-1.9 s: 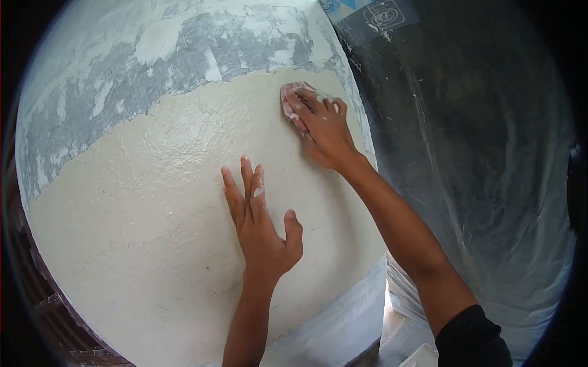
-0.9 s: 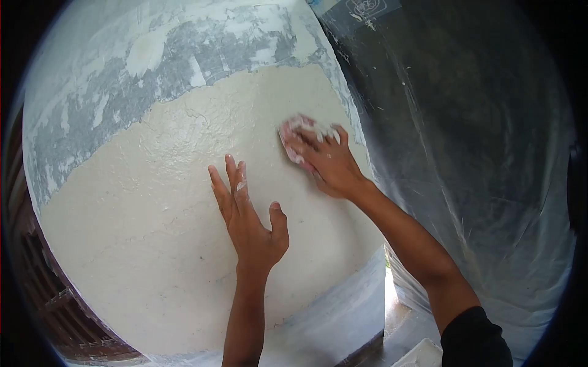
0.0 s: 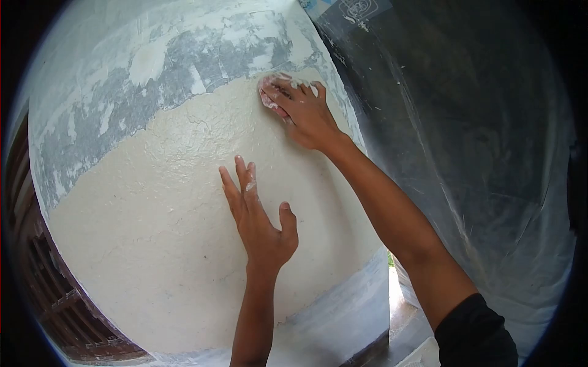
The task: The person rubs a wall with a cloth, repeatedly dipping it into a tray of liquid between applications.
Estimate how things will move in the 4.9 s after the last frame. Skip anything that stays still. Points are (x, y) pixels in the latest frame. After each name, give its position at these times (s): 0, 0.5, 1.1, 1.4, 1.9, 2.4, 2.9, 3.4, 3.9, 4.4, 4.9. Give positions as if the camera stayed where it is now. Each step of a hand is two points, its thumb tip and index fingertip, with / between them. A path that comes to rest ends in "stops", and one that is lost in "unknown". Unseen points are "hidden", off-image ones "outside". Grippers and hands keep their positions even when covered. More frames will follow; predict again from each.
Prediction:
pink plaster-smeared cloth pad: (278, 95) (282, 114) (404, 293) (404, 336) outside (386, 366) (374, 362) (382, 362) outside (401, 355) (407, 289)
left hand: (281, 199)/(252, 165) (284, 214)/(255, 177) (378, 300)/(369, 270) (378, 323)/(384, 302) outside/(380, 354) (369, 359)/(372, 346) (366, 353)/(370, 340) (360, 357)/(364, 344) (369, 354)/(370, 340) (371, 337)/(374, 316) (364, 293)/(355, 263)
right hand: (289, 114)/(267, 90) (290, 134)/(271, 110) (414, 296)/(410, 282) (410, 338)/(411, 330) outside outside/(389, 359) (368, 363)/(376, 356) (376, 366)/(379, 358) outside (405, 359)/(409, 351) (409, 298)/(414, 279)

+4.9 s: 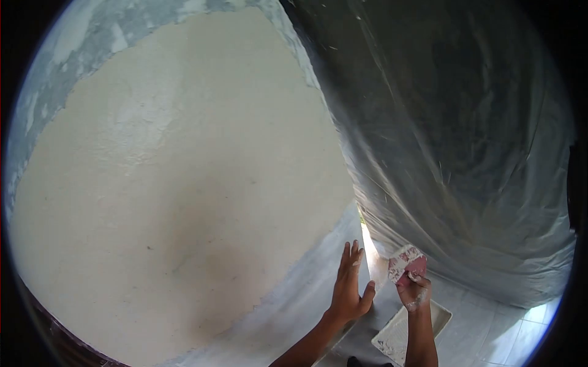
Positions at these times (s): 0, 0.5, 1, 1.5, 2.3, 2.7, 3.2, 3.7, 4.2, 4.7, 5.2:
pink plaster-smeared cloth pad: (407, 265) (402, 225) (340, 116) (296, 93) (294, 76) (296, 97) (298, 97) (295, 96) (294, 155) (306, 134) (296, 90)
left hand: (372, 281)/(361, 249) (371, 297)/(351, 275) (312, 209)/(270, 171) (302, 203)/(258, 167) (298, 225)/(243, 193) (290, 245)/(230, 217) (289, 253)/(221, 223) (291, 247)/(233, 218) (287, 257)/(234, 232) (276, 257)/(227, 235) (284, 255)/(224, 229)
right hand: (412, 276)/(413, 255) (406, 239)/(403, 217) (347, 136)/(339, 115) (304, 109)/(286, 96) (296, 95)/(278, 78) (303, 117)/(283, 102) (305, 123)/(284, 94) (294, 126)/(284, 80) (295, 184)/(280, 148) (302, 166)/(295, 121) (284, 121)/(277, 70)

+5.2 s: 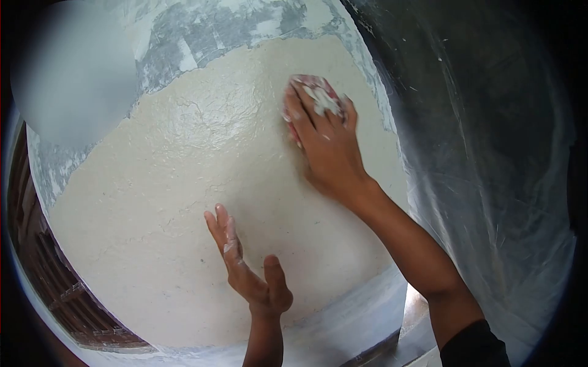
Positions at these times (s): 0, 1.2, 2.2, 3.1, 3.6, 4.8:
pink plaster-smeared cloth pad: (312, 109) (397, 308) outside outside outside (408, 358)
left hand: (272, 252)/(227, 217) (361, 322)/(392, 304) outside/(380, 359) (378, 347)/(378, 344) (380, 344)/(380, 342) (382, 338)/(383, 330)
right hand: (305, 138)/(291, 92) (375, 322)/(396, 293) outside outside/(379, 366) outside (414, 358)/(416, 354)

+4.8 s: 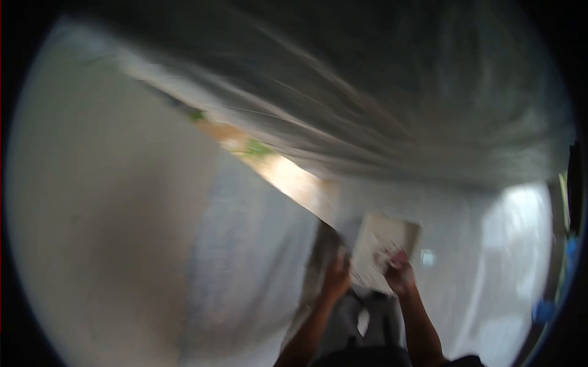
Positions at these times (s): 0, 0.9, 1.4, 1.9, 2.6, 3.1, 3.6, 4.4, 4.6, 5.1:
pink plaster-smeared cloth pad: (390, 259) (377, 197) hidden hidden hidden hidden hidden hidden hidden (56, 85)
left hand: (350, 260)/(341, 249) (340, 360)/outside outside outside outside outside outside outside outside outside
right hand: (397, 256)/(395, 251) (387, 229)/(370, 174) unknown

